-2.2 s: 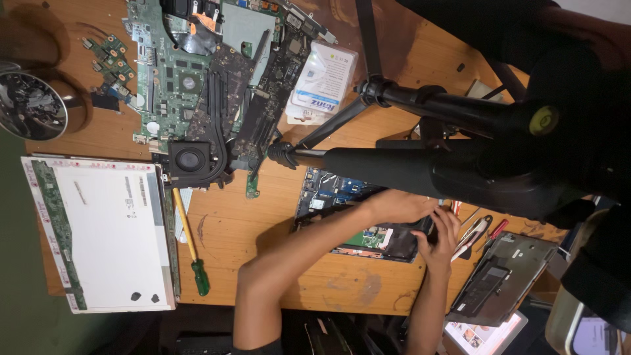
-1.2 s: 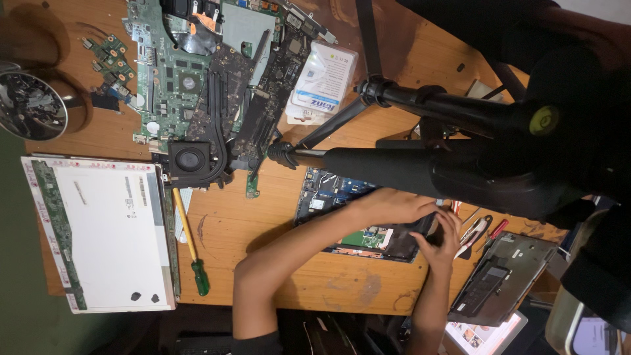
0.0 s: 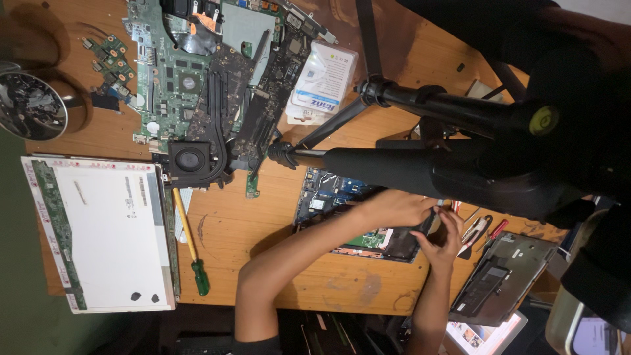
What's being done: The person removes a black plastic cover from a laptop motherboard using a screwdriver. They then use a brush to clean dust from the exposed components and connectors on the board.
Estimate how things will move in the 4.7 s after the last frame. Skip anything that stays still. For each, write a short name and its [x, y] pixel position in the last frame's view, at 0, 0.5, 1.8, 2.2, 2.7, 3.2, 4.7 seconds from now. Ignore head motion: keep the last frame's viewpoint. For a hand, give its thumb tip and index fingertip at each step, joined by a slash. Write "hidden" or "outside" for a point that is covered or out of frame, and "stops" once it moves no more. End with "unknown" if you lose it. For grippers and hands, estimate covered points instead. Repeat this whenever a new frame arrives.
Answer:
left hand: [422, 208]/[425, 200] [430, 204]/[437, 192] [425, 197]/[431, 185] [429, 192]/[435, 177] [424, 212]/[425, 205] [419, 197]/[426, 185] [422, 209]/[425, 201]

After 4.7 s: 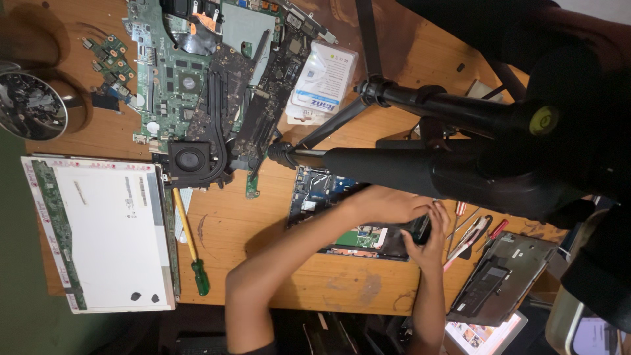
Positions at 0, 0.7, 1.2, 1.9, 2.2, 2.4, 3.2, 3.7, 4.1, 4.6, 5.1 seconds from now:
black cooling fan with heat pipe: [414, 226] [406, 217] [406, 217] [412, 217] [417, 217] stops
left hand: [421, 210]/[424, 202] [386, 209]/[387, 202] [384, 204]/[391, 194] [391, 202]/[400, 188] [384, 208]/[403, 189] [377, 216]/[400, 192] [399, 219]/[400, 206] [411, 212]/[405, 199] [408, 214]/[409, 198] [414, 208]/[412, 197] [404, 209]/[410, 195]
right hand: [399, 230]/[429, 209] [401, 228]/[427, 209] [401, 229]/[428, 209] [406, 231]/[435, 214] [418, 233]/[433, 213] [423, 235]/[432, 215] [424, 234]/[434, 214] [420, 234]/[432, 216] [417, 230]/[431, 213] [416, 230]/[431, 213] [405, 226]/[429, 205]

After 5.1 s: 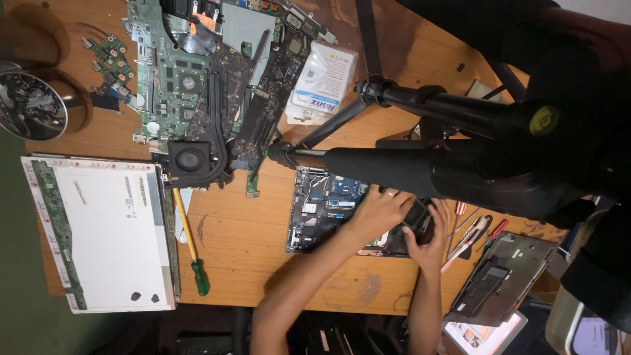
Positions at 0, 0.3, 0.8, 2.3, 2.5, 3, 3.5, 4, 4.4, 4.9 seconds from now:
black cooling fan with heat pipe: [416, 215] [416, 215] [417, 217] [411, 220] [411, 220] [413, 219] [406, 225] [406, 242] [409, 238] [406, 229]
left hand: [403, 209]/[410, 195] [396, 210]/[404, 198] [399, 200]/[408, 185] [421, 190]/[423, 180] [416, 183]/[417, 173] [403, 218]/[418, 203] [363, 233]/[368, 228] [355, 222]/[359, 205] [354, 233]/[357, 228] [343, 216]/[347, 221]
right hand: [404, 226]/[429, 205] [402, 225]/[427, 205] [403, 227]/[426, 206] [391, 226]/[434, 197] [391, 225]/[434, 196] [394, 226]/[428, 201] [398, 234]/[427, 235] [399, 257]/[438, 238] [425, 258]/[427, 222] [438, 238]/[428, 234]

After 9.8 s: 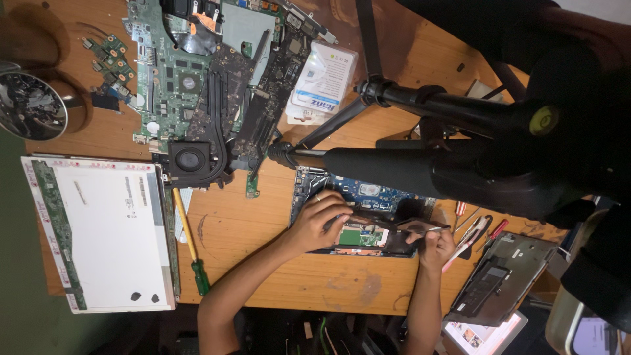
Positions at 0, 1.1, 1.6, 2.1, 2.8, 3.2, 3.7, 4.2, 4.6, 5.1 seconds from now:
black cooling fan with heat pipe: [406, 226] [406, 230] [402, 234] [399, 231] [414, 226] [493, 242] [503, 289] [467, 292] [454, 290] [446, 286]
right hand: [433, 233]/[426, 232] [431, 242]/[428, 235] [416, 246]/[421, 245] [413, 239]/[416, 243] [437, 232]/[434, 236] [483, 260]/[491, 249] [502, 308]/[504, 307] [464, 305]/[464, 307] [449, 302]/[467, 294] [448, 299]/[451, 300]

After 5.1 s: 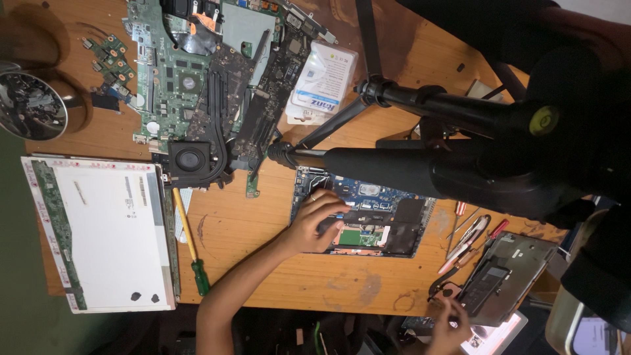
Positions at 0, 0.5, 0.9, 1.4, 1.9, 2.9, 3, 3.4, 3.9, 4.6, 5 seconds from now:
pink toothbrush: [463, 247] [463, 247] [463, 247] [463, 247] [463, 247] [463, 247] [463, 247] [463, 247] [463, 247] [479, 230] [495, 240]
right hand: [448, 299]/[451, 300] [445, 255]/[442, 239] [457, 260]/[455, 254] [446, 261]/[447, 254] [442, 261]/[443, 255] [441, 259]/[443, 252] [440, 259]/[442, 253] [442, 262]/[444, 256] [437, 258]/[440, 254] [452, 234]/[459, 233] [483, 244]/[479, 241]

